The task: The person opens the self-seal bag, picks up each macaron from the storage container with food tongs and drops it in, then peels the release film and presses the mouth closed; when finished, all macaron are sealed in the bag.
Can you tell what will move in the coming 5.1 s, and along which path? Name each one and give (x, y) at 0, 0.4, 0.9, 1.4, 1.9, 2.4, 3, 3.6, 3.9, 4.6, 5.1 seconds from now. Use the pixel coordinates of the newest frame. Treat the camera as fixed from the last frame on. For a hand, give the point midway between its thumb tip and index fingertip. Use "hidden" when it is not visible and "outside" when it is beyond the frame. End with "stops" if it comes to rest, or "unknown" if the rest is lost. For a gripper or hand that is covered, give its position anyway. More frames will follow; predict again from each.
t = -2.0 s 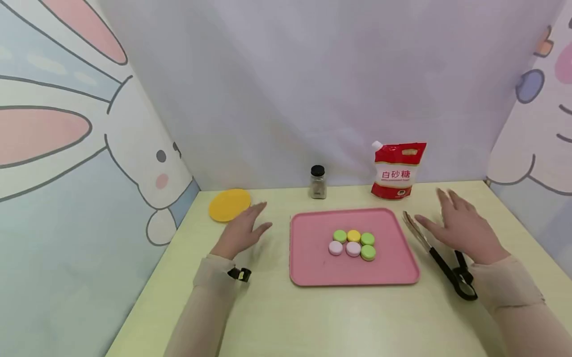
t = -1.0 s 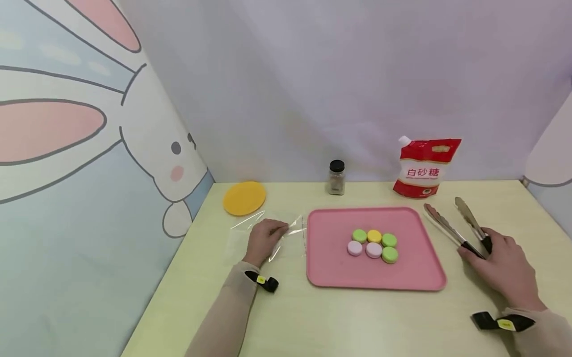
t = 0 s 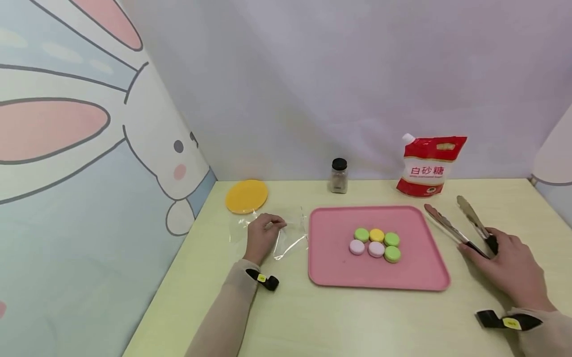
metal food tongs with black handle: (469, 233) (468, 232) (474, 226) (413, 232) (386, 233) (343, 214) (336, 219) (326, 223) (327, 230) (331, 227) (319, 235)
clear self-seal bag: (270, 233) (270, 232) (273, 228) (276, 227) (279, 233) (283, 233) (281, 229) (286, 234) (287, 233) (288, 233) (293, 237)
green macaron: (361, 234) (361, 234) (361, 234) (361, 234) (362, 232) (317, 211) (314, 217) (303, 221) (307, 229) (311, 226) (298, 234)
left hand: (284, 225) (282, 222) (281, 221) (279, 217) (292, 222) (298, 225) (290, 221) (294, 220) (289, 217) (284, 214) (299, 222)
right hand: (483, 241) (484, 243) (486, 241) (429, 247) (407, 246) (363, 231) (354, 234) (344, 238) (344, 242) (348, 242) (336, 247)

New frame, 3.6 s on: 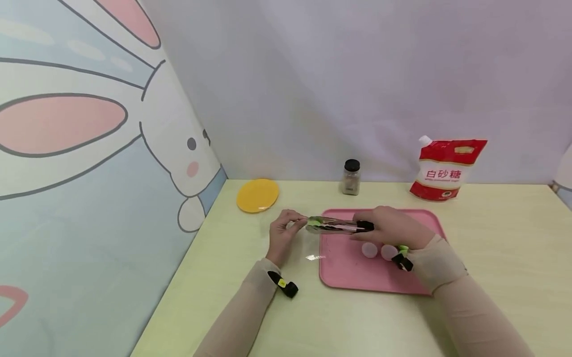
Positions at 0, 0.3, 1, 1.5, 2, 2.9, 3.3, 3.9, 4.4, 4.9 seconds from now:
metal food tongs with black handle: (341, 225) (340, 232) (345, 229) (333, 236) (330, 232) (326, 233) (332, 231) (421, 238) (441, 246) (445, 245)
clear self-seal bag: (299, 235) (299, 234) (300, 233) (306, 238) (308, 236) (307, 238) (309, 235) (315, 234) stops
green macaron: (315, 222) (319, 230) (323, 227) (310, 235) (307, 232) (306, 236) stops
right hand: (358, 240) (357, 244) (361, 245) (349, 249) (344, 245) (338, 243) (344, 237) (433, 250) (454, 256) (457, 256)

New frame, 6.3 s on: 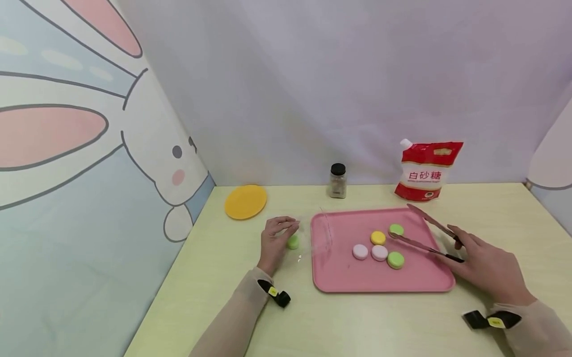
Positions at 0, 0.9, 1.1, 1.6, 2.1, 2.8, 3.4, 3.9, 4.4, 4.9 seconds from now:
right hand: (447, 251) (449, 259) stops

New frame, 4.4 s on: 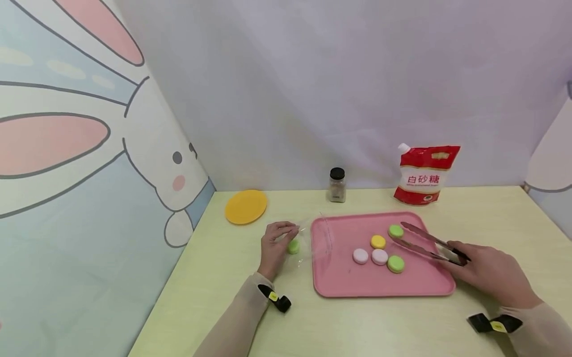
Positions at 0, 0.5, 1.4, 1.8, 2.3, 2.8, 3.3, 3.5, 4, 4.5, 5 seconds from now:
metal food tongs with black handle: (431, 246) (428, 246) (430, 241) (422, 236) (353, 234) (323, 248) stops
green macaron: (396, 231) (396, 231) (397, 223) (385, 220) (323, 230) (295, 249) (295, 250) (294, 250) (295, 250) (296, 258) (296, 258)
right hand: (446, 262) (446, 265) (445, 258) (436, 255) (372, 250) (340, 259) stops

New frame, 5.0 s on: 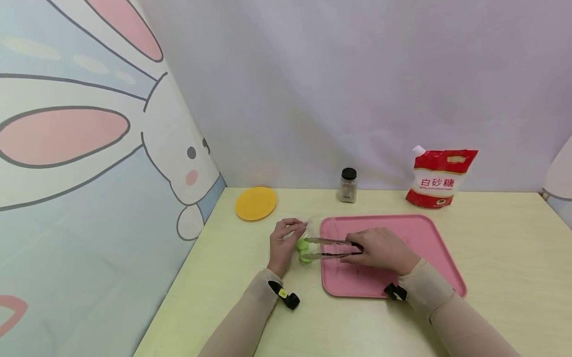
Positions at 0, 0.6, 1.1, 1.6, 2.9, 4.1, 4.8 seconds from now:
metal food tongs with black handle: (333, 249) (337, 245) (344, 238) (368, 227) (439, 275) stops
right hand: (349, 260) (351, 256) (356, 249) (378, 239) (452, 293) (454, 299) (454, 297)

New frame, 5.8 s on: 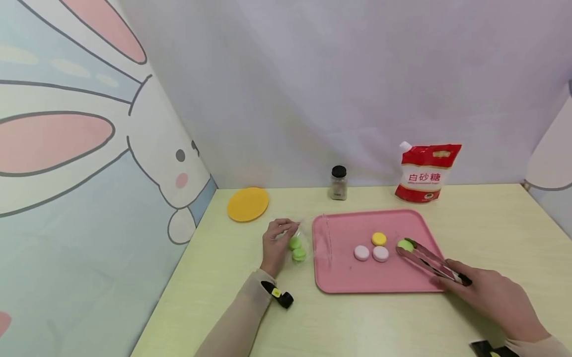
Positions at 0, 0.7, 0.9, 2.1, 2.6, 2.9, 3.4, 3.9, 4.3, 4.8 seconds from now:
metal food tongs with black handle: (434, 264) (436, 258) (437, 258) (428, 261) (363, 244) (335, 240) (387, 249) (425, 266) (421, 270) (421, 271)
green macaron: (406, 246) (407, 239) (408, 238) (400, 241) (333, 232) (306, 234) (308, 245) stops
right hand: (448, 275) (450, 271) (450, 270) (442, 273) (372, 259) (345, 252) (395, 262) (437, 279) (434, 285) (434, 286)

